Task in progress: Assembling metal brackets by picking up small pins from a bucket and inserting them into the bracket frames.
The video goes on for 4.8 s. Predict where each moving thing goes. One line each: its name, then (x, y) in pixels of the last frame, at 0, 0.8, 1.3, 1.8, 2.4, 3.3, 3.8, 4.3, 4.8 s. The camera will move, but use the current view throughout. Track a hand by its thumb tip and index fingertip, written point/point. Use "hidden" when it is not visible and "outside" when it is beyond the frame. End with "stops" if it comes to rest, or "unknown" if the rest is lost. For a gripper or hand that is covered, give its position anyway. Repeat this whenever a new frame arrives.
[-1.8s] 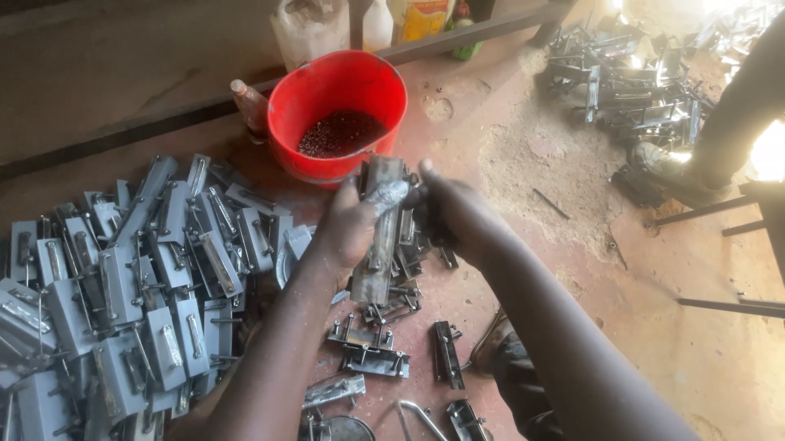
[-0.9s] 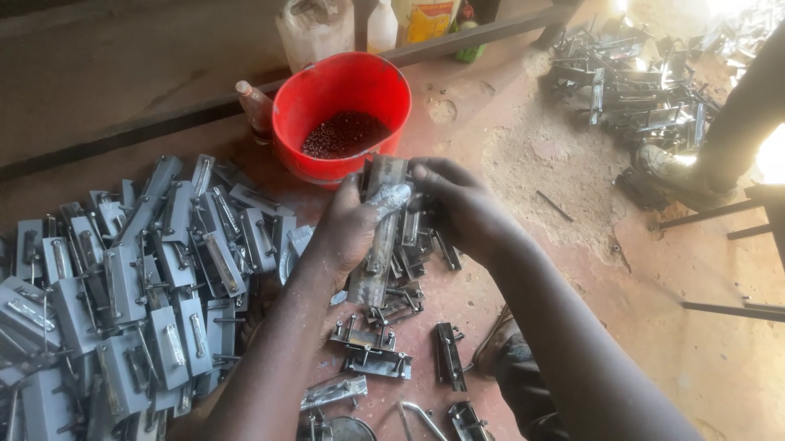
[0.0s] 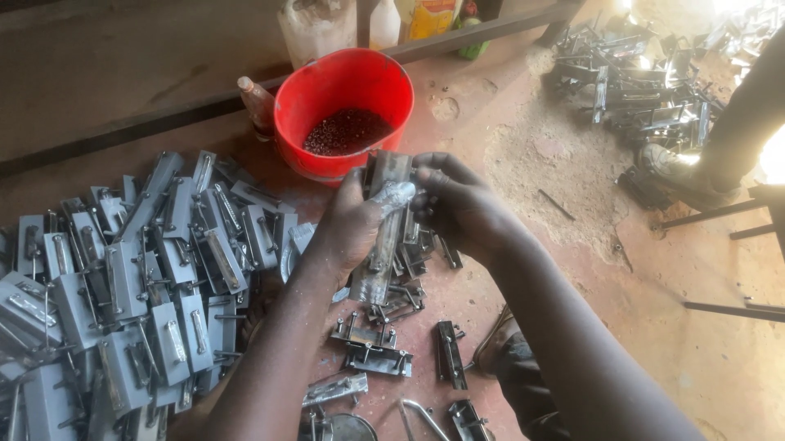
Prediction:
dark steel bracket with welded strip: (380, 229) (389, 230) (387, 229) (380, 229) (383, 231) (343, 222) (400, 237) (380, 242) (380, 242)
left hand: (435, 200)/(416, 171) (436, 198)/(416, 175) (431, 194)/(410, 173) (418, 196)/(399, 178) (433, 194)/(406, 172) (356, 161)/(334, 172) (369, 184)/(357, 184) (379, 173)/(369, 180) (374, 173)/(370, 177)
right hand: (419, 176)/(412, 165) (427, 179)/(413, 172) (424, 166)/(406, 158) (423, 180)/(409, 166) (427, 174)/(411, 171) (338, 249)/(349, 228) (407, 287)/(418, 277) (427, 324)/(430, 312) (400, 309)/(404, 301)

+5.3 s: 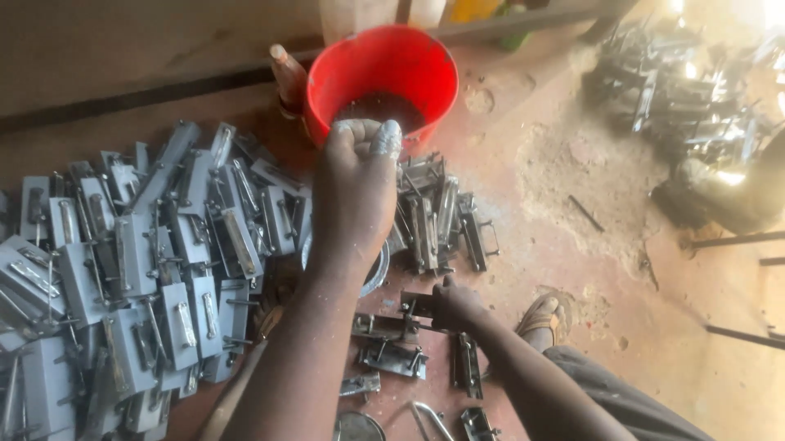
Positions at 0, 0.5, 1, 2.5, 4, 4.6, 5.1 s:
dark steel angle bracket with bolts: (427, 309) (431, 164) (507, 183) (515, 229) (462, 210) (446, 199) (471, 195)
left hand: (390, 129)/(388, 136) (345, 100)/(354, 110) (402, 117)/(414, 149) (470, 134)/(404, 161) (409, 96)/(357, 131) (351, 104)/(378, 132) (388, 65)/(399, 85)
right hand: (436, 327)/(440, 303) (420, 171)/(444, 173) (503, 193)/(496, 199) (443, 193)/(430, 225) (454, 178)/(434, 188) (447, 192)/(420, 221) (421, 212)/(414, 237)

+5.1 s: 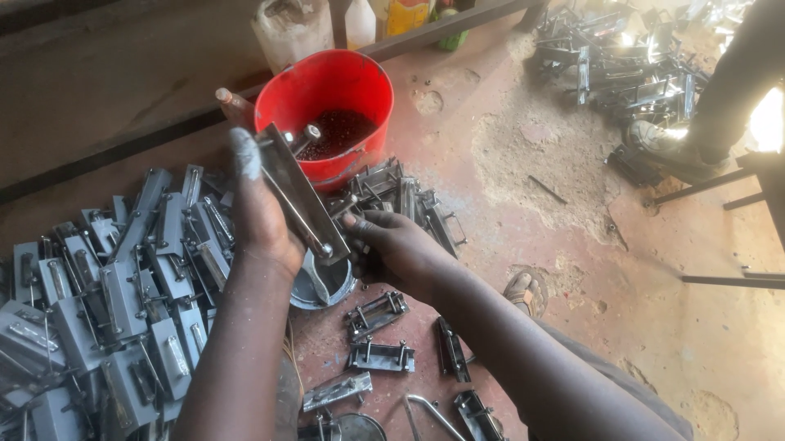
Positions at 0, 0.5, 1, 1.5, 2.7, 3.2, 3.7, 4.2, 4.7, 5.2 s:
dark steel angle bracket with bolts: (303, 195) (298, 203) (296, 204) (290, 205) (291, 206) (294, 203) (304, 204) (346, 228) stops
left hand: (233, 107)/(286, 113) (242, 140)/(300, 157) (230, 150)/(272, 167) (226, 153)/(274, 165) (231, 158)/(290, 160) (254, 146)/(290, 155) (281, 143)/(312, 158) (325, 146)/(344, 163) (327, 164)/(353, 197) (328, 159)/(348, 188)
right hand: (343, 215)/(345, 238) (338, 227)/(344, 245) (344, 221)/(347, 223) (345, 221)/(340, 222) (342, 223)/(334, 211) (352, 236)/(337, 206) (351, 230)/(343, 224) (392, 185)/(370, 158) (390, 166)/(380, 154) (390, 173)/(382, 162)

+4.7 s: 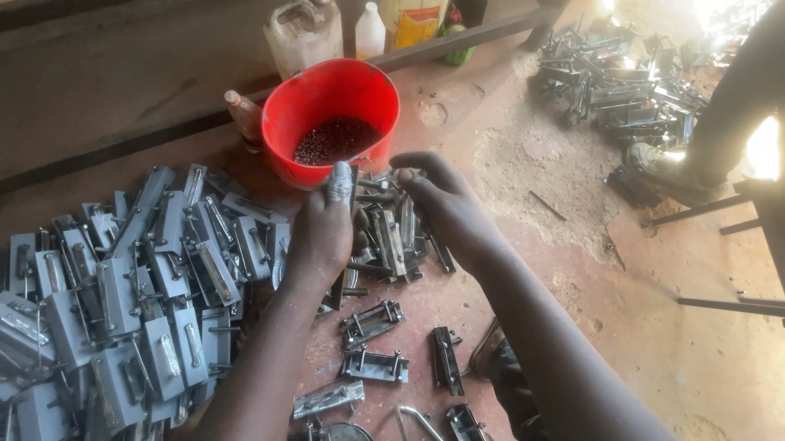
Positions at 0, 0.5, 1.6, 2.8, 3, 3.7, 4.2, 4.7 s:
left hand: (335, 168)/(359, 202) (336, 163)/(354, 193) (351, 165)/(367, 191) (338, 169)/(345, 185) (336, 172)/(342, 184) (335, 172)/(336, 181) (336, 165)/(336, 179) (328, 167)/(332, 179)
right hand: (397, 173)/(387, 161) (397, 180)/(389, 169) (392, 186)/(389, 182) (387, 184)/(388, 201) (375, 194)/(393, 177) (385, 197)/(388, 198) (393, 184)/(389, 200) (390, 182)/(389, 193)

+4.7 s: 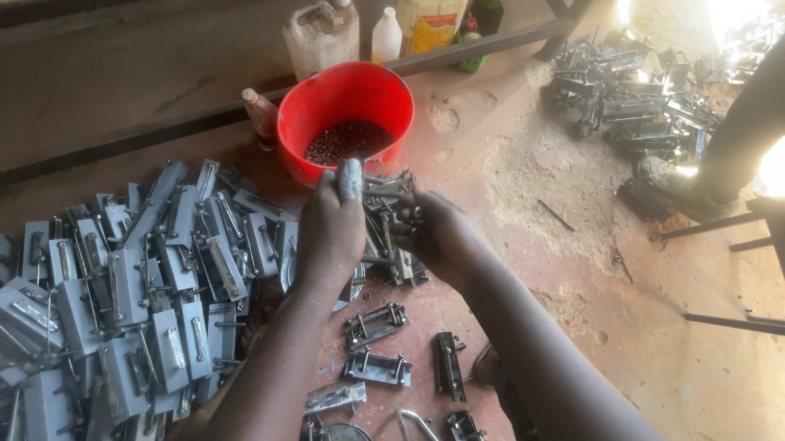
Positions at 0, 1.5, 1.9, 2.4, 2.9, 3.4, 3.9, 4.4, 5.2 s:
dark steel angle bracket with bolts: (365, 227) (402, 239) (398, 238) (392, 236) stops
dark steel bracket with bolts and nuts: (375, 325) (375, 325) (384, 333) (391, 339) (419, 300) (346, 162) (382, 228) (354, 215) (341, 216)
left hand: (347, 170)/(349, 182) (375, 185)/(362, 188) (367, 182)/(358, 187) (356, 179)/(352, 181) (308, 157)/(312, 159) (306, 148)/(311, 158) (340, 159)/(391, 188) (295, 142)/(326, 161) (301, 150)/(319, 177)
right hand: (405, 188)/(403, 198) (389, 246)/(415, 238) (393, 334)/(396, 328) (393, 361)/(397, 328) (433, 327)/(435, 318) (361, 177)/(375, 182) (409, 222)/(408, 245) (397, 226)/(388, 212) (383, 233)/(381, 228)

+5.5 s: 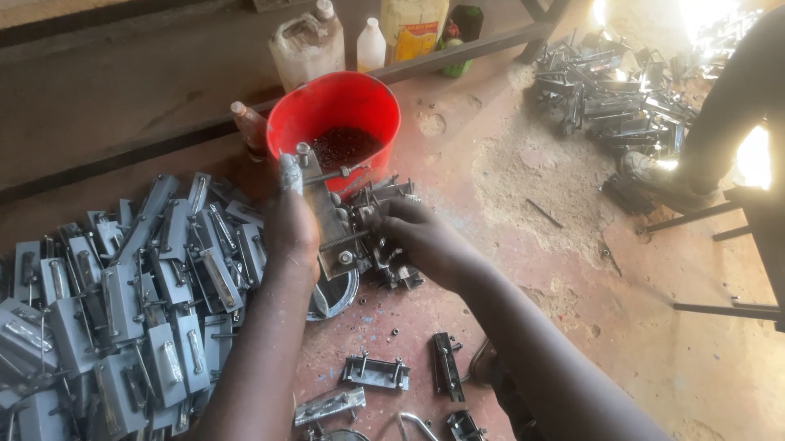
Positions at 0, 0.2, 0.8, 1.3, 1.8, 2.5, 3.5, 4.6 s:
dark steel bracket with bolts and nuts: (324, 212) (328, 219) (325, 218) (347, 231) (349, 232) (349, 236) stops
left hand: (290, 143)/(311, 174) (277, 167)/(302, 185) (283, 160)/(316, 184) (341, 165)/(351, 188) (334, 177)/(344, 196) (347, 174)/(357, 190) stops
right hand: (374, 219)/(367, 224) (381, 204)/(373, 217) (373, 207)/(367, 220) (398, 185)/(396, 195) (398, 193)/(393, 190) (390, 193)/(389, 189) (390, 205)/(389, 194) (395, 189)/(380, 204)

